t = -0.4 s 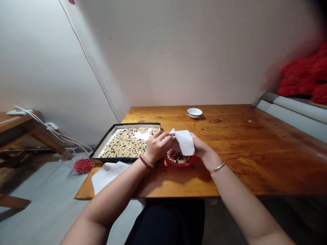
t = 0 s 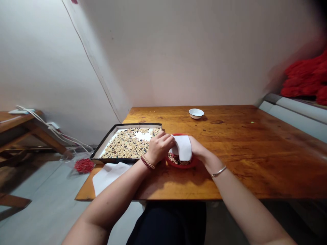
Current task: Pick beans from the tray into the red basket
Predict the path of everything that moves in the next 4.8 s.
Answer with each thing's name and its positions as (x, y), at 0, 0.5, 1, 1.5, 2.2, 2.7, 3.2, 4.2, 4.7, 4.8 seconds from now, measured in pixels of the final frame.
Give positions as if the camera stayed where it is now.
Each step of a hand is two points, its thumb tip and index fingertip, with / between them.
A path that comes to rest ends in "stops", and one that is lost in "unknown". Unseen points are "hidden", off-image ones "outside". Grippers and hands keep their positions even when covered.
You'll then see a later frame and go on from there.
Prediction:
white cloth: (182, 147) (179, 148) (181, 143) (184, 138) (186, 138) (187, 139) (188, 139) (181, 147) (184, 143) (182, 142)
left hand: (173, 139)/(171, 143) (173, 143)/(170, 140) (148, 136)/(149, 136) (151, 139)/(156, 135) (150, 140)/(153, 140) (152, 139)/(154, 140) (153, 139)/(154, 140) (175, 142)/(172, 139) (154, 136)/(153, 136) (153, 137)/(153, 137)
right hand: (175, 145)/(175, 143) (177, 148)/(177, 150) (176, 139)/(176, 138) (184, 130)/(181, 133) (186, 131)/(185, 133) (187, 131)/(184, 132) (187, 132)/(183, 135) (174, 147)/(173, 143) (180, 136)/(179, 138) (178, 137)/(177, 138)

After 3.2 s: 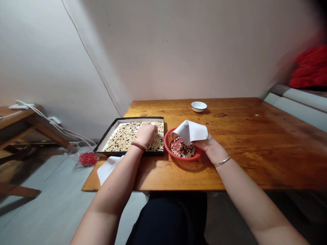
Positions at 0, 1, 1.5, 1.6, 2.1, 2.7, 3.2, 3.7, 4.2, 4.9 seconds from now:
white cloth: (191, 131) (184, 140) (187, 136) (185, 135) (188, 131) (187, 134) (186, 138) (182, 142) (185, 136) (190, 133)
left hand: (155, 132)/(156, 133) (177, 135)/(175, 131) (156, 129)/(155, 129) (155, 130)/(155, 130) (155, 136)/(155, 137) (167, 124)/(168, 125) (178, 133)/(175, 134) (172, 134)/(165, 133) (134, 130)/(135, 130) (130, 132)/(133, 133)
right hand: (190, 124)/(186, 127) (177, 139)/(176, 136) (183, 129)/(182, 130) (181, 130)/(180, 131) (191, 125)/(185, 126) unknown

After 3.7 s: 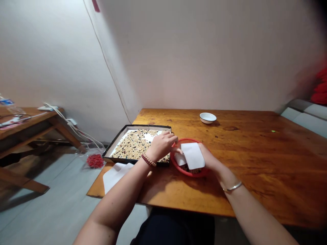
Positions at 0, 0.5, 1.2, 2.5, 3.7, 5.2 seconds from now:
white cloth: (190, 155) (193, 149) (198, 146) (183, 152) hidden (185, 150)
left hand: (179, 146)/(173, 143) (142, 138)/(143, 137) (138, 139)/(140, 140) (175, 147)/(171, 144) (159, 141)/(157, 144) (182, 145)/(181, 147)
right hand: (183, 154)/(185, 154) (190, 140)/(186, 142) (202, 140)/(197, 139) (174, 150)/(174, 152) unknown

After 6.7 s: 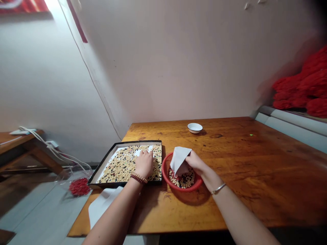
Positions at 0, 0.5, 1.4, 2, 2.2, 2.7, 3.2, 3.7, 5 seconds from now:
left hand: (154, 157)/(152, 157) (152, 158)/(152, 158) (154, 158)/(152, 159) (153, 159)/(152, 161) (153, 159)/(153, 163) (153, 160)/(153, 163) (153, 157)/(154, 158) (154, 153)/(155, 155) (176, 161)/(172, 159)

